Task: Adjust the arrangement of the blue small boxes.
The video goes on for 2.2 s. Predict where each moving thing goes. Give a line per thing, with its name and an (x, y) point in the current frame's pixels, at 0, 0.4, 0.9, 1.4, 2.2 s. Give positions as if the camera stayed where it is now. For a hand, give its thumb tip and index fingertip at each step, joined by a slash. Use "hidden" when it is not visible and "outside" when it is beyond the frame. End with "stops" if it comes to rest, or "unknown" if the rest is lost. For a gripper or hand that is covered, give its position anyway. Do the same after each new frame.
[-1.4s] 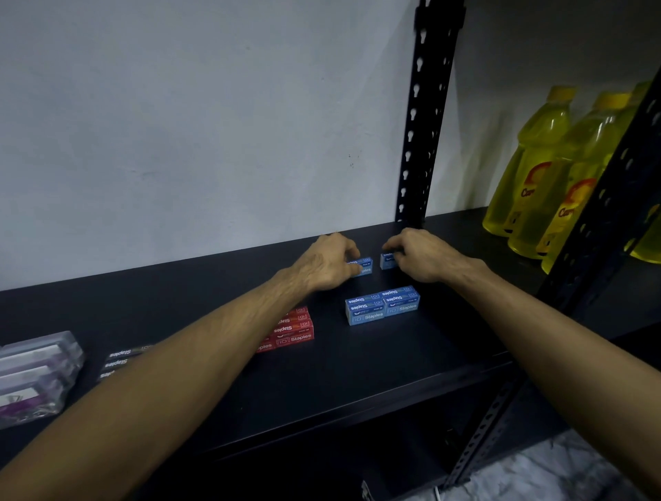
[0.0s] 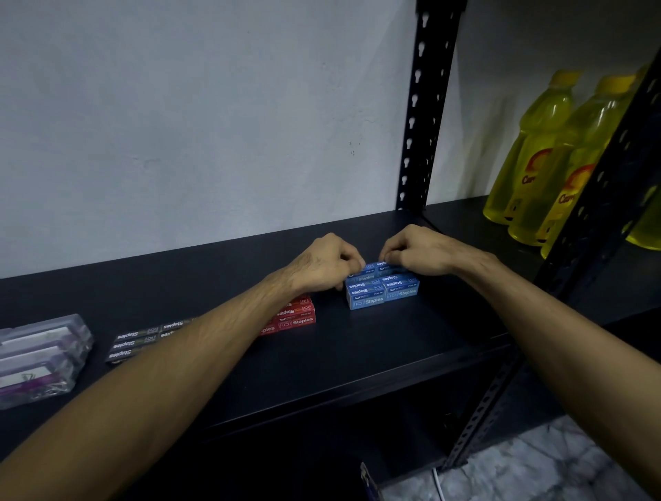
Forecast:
left hand: (359, 262)/(366, 272) (362, 270)/(370, 280) (378, 276)/(372, 278) (369, 302)/(365, 283) (365, 308)/(365, 278)
right hand: (387, 256)/(380, 268) (390, 264)/(384, 277) (392, 282)/(380, 275) (396, 300)/(379, 282) (384, 306)/(370, 279)

